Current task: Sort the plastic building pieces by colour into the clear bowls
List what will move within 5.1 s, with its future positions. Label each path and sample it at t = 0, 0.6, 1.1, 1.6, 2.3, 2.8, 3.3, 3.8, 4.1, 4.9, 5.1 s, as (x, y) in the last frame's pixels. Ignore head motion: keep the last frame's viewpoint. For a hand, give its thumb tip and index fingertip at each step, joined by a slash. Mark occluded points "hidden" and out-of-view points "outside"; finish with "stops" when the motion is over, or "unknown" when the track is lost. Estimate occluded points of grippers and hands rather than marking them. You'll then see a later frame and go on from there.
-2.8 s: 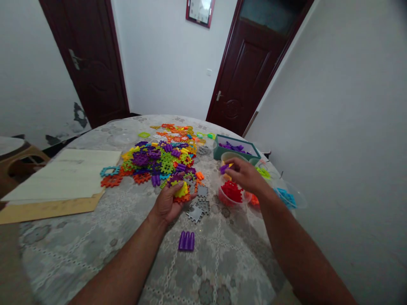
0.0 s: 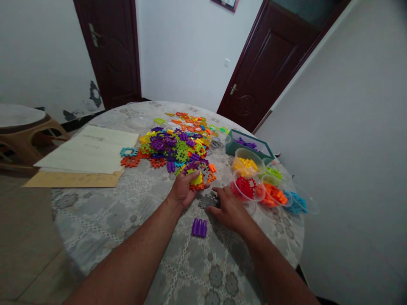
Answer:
purple triple-bullet block: (199, 228) (199, 228) (199, 228) (199, 228) (199, 232) (252, 139) hidden hidden hidden hidden hidden
bunch of grey gear pieces: (209, 198) (223, 176) (215, 141) (215, 141) hidden hidden hidden hidden hidden hidden hidden
yellow bullet block: (197, 179) (197, 180) (197, 181) (198, 181) (198, 181) (202, 184) (203, 182) (204, 179) (205, 178) (209, 187) (212, 189)
orange gear piece: (199, 186) (198, 188) (198, 188) (199, 189) (199, 188) (202, 192) (202, 189) (203, 187) (202, 186) (206, 195) (208, 198)
lime green gear piece: hidden hidden hidden hidden hidden hidden (205, 181) (212, 172) (230, 171) hidden hidden
purple gear piece: hidden hidden hidden hidden hidden hidden (198, 172) (197, 172) (197, 171) (202, 178) (206, 179)
left hand: (202, 172)/(198, 164) (203, 173)/(199, 168) (202, 173)/(199, 168) (203, 173)/(200, 165) (204, 173)/(200, 167) (205, 180)/(203, 167) (208, 178)/(207, 168) (206, 177)/(207, 168) (207, 178)/(205, 168) (213, 187)/(212, 169) (215, 189)/(216, 174)
right hand: (209, 207)/(212, 191) (225, 177)/(225, 178) (224, 130)/(224, 134) (222, 136)/(219, 134) (202, 242)/(193, 228) (251, 143)/(250, 134) (202, 190)/(198, 174) (213, 179)/(210, 169) (229, 178)/(229, 165) (245, 168)/(241, 164) (217, 179)/(213, 174)

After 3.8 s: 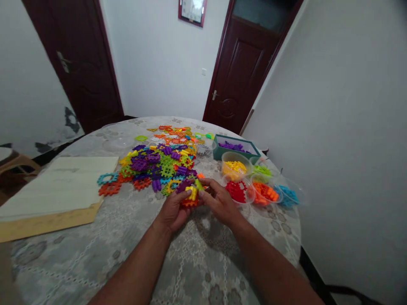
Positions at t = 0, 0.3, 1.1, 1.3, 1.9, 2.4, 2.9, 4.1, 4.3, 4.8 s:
yellow bullet block: (192, 193) (193, 191) (198, 201) (201, 203) (198, 202) (193, 199) (193, 199) (189, 198) (192, 198) (197, 195)
orange gear piece: (191, 202) (191, 201) (196, 210) (197, 213) (195, 210) (195, 205) (194, 207) (194, 202) stops
lime green gear piece: (198, 185) (215, 181) hidden hidden hidden hidden hidden hidden hidden hidden
purple gear piece: (184, 187) (184, 186) (190, 192) (193, 193) (215, 184) (247, 146) hidden hidden hidden hidden
grey flat piece: hidden hidden hidden hidden (204, 200) (201, 195) (203, 193) (207, 151) hidden hidden
left hand: (194, 191)/(194, 180) (194, 192)/(192, 181) (201, 200)/(199, 181) (203, 203)/(204, 185) (200, 200)/(204, 186) (202, 199)/(200, 186) (200, 199)/(199, 180) (187, 197)/(195, 180) (190, 197)/(196, 179) (194, 198)/(196, 178)
right hand: (199, 192)/(197, 182) (215, 189)/(213, 175) (231, 174)/(227, 170) (204, 191)/(200, 186) (221, 188)/(218, 184) (251, 145)/(247, 141) (212, 197)/(206, 185) (210, 146)/(206, 140) (198, 177)/(191, 171) (198, 201)/(191, 191)

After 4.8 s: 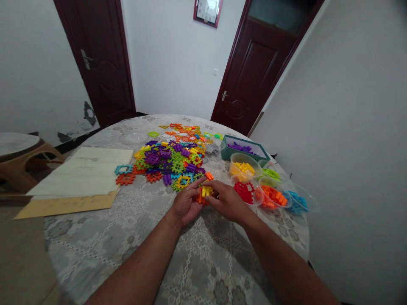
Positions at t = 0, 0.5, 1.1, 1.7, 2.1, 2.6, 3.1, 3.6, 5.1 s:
yellow bullet block: (206, 191) (244, 162) hidden hidden hidden hidden hidden hidden hidden
orange gear piece: (202, 198) (203, 195) (205, 197) (272, 184) (280, 186) hidden hidden hidden hidden
yellow gear ring: hidden hidden hidden hidden hidden hidden (187, 183) hidden (190, 192)
left hand: (203, 194)/(206, 175) (202, 193)/(202, 175) (207, 193)/(214, 186) (204, 186)/(211, 186) (205, 187)/(208, 185) (207, 191)/(209, 187) (184, 179)/(181, 174) (194, 192)/(179, 174) (198, 197)/(197, 172)
right hand: (208, 197)/(201, 187) (244, 163)/(242, 153) (214, 199)/(209, 197) (282, 178)/(280, 179) (290, 182)/(286, 183) (282, 181)/(275, 181) (217, 207)/(212, 194) (202, 173)/(204, 169) (203, 175)/(199, 181)

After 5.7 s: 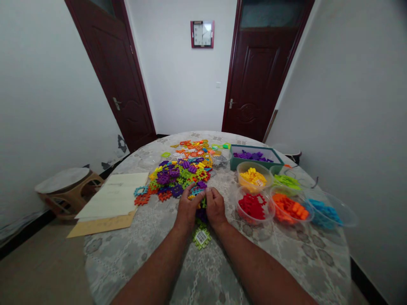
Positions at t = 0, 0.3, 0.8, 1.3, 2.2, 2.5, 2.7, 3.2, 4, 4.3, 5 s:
purple bullet block: (201, 215) (199, 216) (195, 218) (202, 234) stops
lime green flat piece: hidden hidden (201, 197) (204, 193) (208, 190) (207, 191) (207, 190) (210, 187) (276, 173) (286, 175) hidden
purple square grid piece: hidden hidden hidden hidden hidden (199, 190) (199, 190) (201, 189) (203, 189) (206, 190) (211, 194)
blue grid piece: (198, 192) (192, 191) (193, 196) (192, 192) (194, 195) (192, 193) (192, 193) (189, 193) (195, 191) (197, 192) (200, 195)
red frame piece: hidden hidden hidden hidden (205, 207) (199, 209) (201, 209) (193, 207) (197, 209) (198, 210) (199, 217)
left hand: (204, 192)/(196, 185) (198, 191)/(196, 187) (195, 192)/(194, 189) (199, 193)/(195, 189) (203, 196)/(194, 189) (198, 194)/(192, 189) (199, 194)/(193, 190) (194, 192)/(190, 186) (202, 194)/(197, 187) (203, 195)/(199, 188) (205, 197)/(203, 192)
right hand: (208, 189)/(205, 198) (201, 193)/(198, 200) (207, 187)/(202, 190) (211, 183)/(206, 186) (215, 181)/(212, 182) (213, 182)/(210, 182) (214, 182)/(210, 182) (212, 183)/(211, 177) (273, 169)/(272, 167) (286, 167)/(288, 166) (212, 199)/(207, 190)

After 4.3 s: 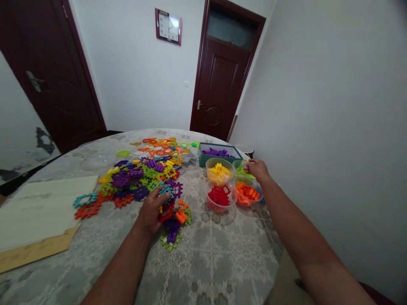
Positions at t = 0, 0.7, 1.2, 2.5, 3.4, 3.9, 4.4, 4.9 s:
purple square grid piece: (176, 189) (181, 192) (196, 185) hidden hidden hidden hidden hidden
blue grid piece: (166, 191) (169, 194) (167, 193) (171, 199) (260, 174) (265, 188) hidden hidden
red frame piece: (167, 211) (168, 217) (167, 215) (169, 218) (167, 214) (167, 216) (169, 220) (170, 220)
dark purple flat piece: hidden hidden hidden hidden (171, 196) (173, 196) (177, 198) (180, 201)
left hand: (172, 194)/(168, 188) (175, 195)/(172, 191) (174, 193)/(170, 190) (170, 190)/(175, 191) (170, 193)/(175, 188) (171, 194)/(176, 189) (172, 194)/(178, 191) (174, 195)/(179, 192)
right hand: (244, 162)/(245, 161) (182, 196)/(177, 188) (202, 186)/(197, 179) (176, 203)/(171, 196) (266, 174)/(265, 172) (274, 180)/(269, 177) (194, 208)/(188, 196) (188, 204)/(183, 202)

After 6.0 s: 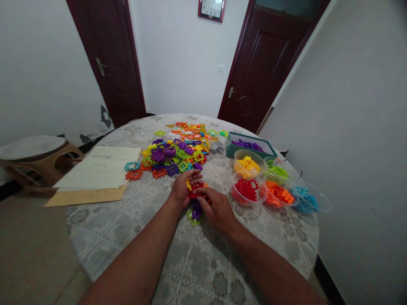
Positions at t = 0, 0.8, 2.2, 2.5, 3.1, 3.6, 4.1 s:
red frame piece: (195, 191) (208, 186) hidden hidden hidden hidden hidden
yellow gear ring: (189, 185) (190, 183) (207, 183) (208, 185) (228, 176) (258, 163) hidden
left hand: (195, 171)/(198, 172) (184, 163)/(194, 174) (210, 180)/(207, 171) (209, 179)/(211, 176) (212, 187)/(211, 177) (207, 212)/(211, 191) (203, 201)/(210, 188)
right hand: (199, 198)/(193, 193) (214, 184)/(213, 187) (235, 183)/(230, 176) (215, 193)/(208, 184) (233, 179)/(229, 174) (266, 165)/(262, 159) (213, 202)/(211, 189)

